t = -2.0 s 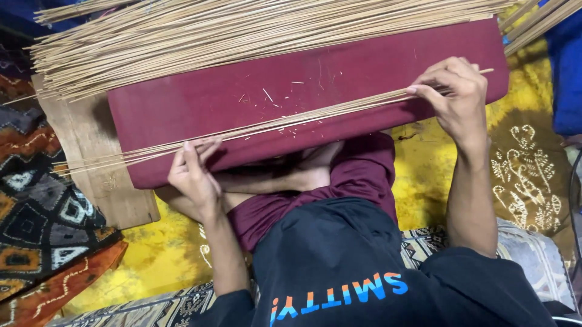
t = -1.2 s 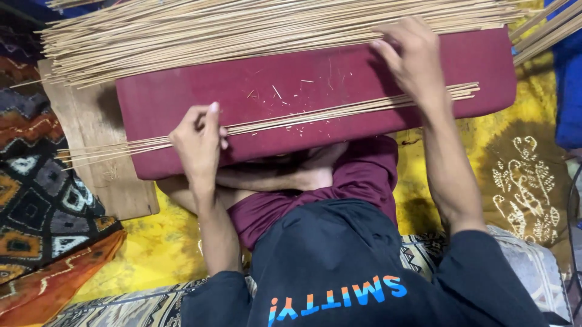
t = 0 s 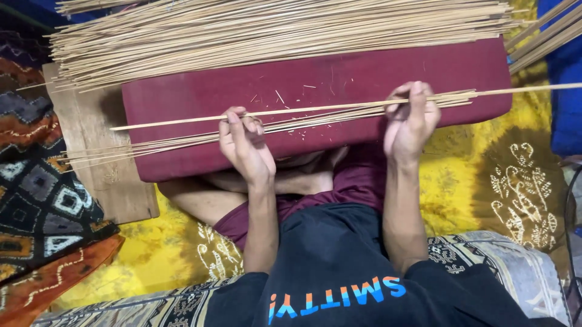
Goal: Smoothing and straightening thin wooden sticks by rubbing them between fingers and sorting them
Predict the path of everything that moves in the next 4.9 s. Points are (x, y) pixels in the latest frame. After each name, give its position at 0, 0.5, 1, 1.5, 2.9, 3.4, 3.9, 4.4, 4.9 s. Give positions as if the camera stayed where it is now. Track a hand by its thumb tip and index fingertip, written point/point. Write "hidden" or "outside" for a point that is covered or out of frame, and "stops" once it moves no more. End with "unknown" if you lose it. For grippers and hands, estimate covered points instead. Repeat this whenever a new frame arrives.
thin wooden stick: (359, 105) (418, 118) (415, 140) (421, 119) (415, 115) (423, 110) (416, 106) stops
left hand: (229, 117)/(240, 110) (286, 119)/(300, 118) (228, 123)/(238, 120) (280, 127)/(289, 127) (278, 109)/(283, 108) (274, 109)/(282, 117) (272, 107)/(282, 104) (279, 128)/(286, 122) (286, 127)/(287, 119)
right hand: (421, 84)/(402, 91) (367, 115)/(359, 119) (340, 135)/(334, 136) (360, 117)/(346, 123) (349, 109)/(337, 111) (358, 98)/(343, 99) (357, 97)/(340, 103) (362, 100)/(344, 110) (360, 101)/(344, 110)

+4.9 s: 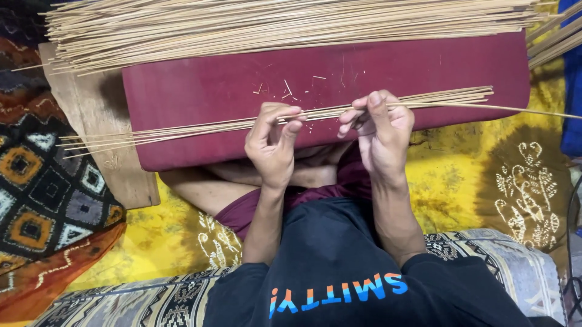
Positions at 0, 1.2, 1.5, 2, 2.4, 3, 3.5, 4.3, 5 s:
thin wooden stick: (436, 104) (436, 106) (433, 104) (437, 104) (437, 107) (436, 113) (433, 113) (427, 105) (425, 113)
left hand: (298, 121)/(298, 112) (292, 87)/(290, 93) (297, 103)/(302, 95) (295, 105)/(291, 122) (292, 103)/(300, 102) (297, 114)/(307, 112) (282, 111)/(293, 112) (292, 122)/(297, 121) (289, 122)/(291, 124)
right hand: (375, 95)/(357, 104) (372, 92)/(353, 96) (368, 92)/(349, 97) (378, 89)/(359, 96) (361, 98)/(349, 100) (324, 110)/(322, 113) (309, 123)/(310, 120) (315, 118)/(313, 118) (316, 123)/(311, 129)

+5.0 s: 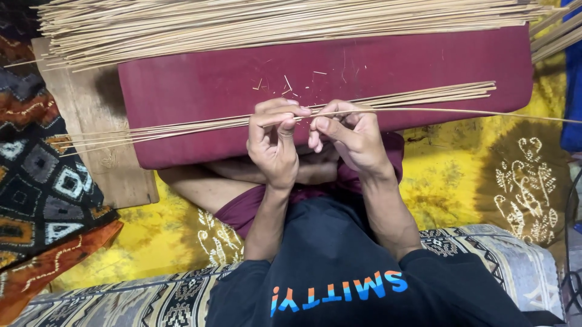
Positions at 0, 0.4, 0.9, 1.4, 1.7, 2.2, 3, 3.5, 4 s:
thin wooden stick: (429, 109) (417, 98) (416, 100) (415, 105) (414, 111) (414, 105) (415, 104) (415, 111) (412, 108)
left hand: (290, 119)/(292, 121) (260, 108)/(264, 110) (267, 102)/(269, 105) (275, 133)/(274, 138) (250, 118)/(264, 127) (291, 116)/(282, 123) (270, 116)/(277, 114) (306, 104)/(294, 118) (301, 108)/(297, 112)
right hand: (317, 120)/(313, 126) (336, 82)/(329, 91) (344, 95)/(330, 94) (349, 107)/(334, 116) (339, 114)/(324, 119) (344, 110)/(329, 115) (344, 109)/(328, 115) (341, 114)/(327, 119) (342, 110)/(328, 115)

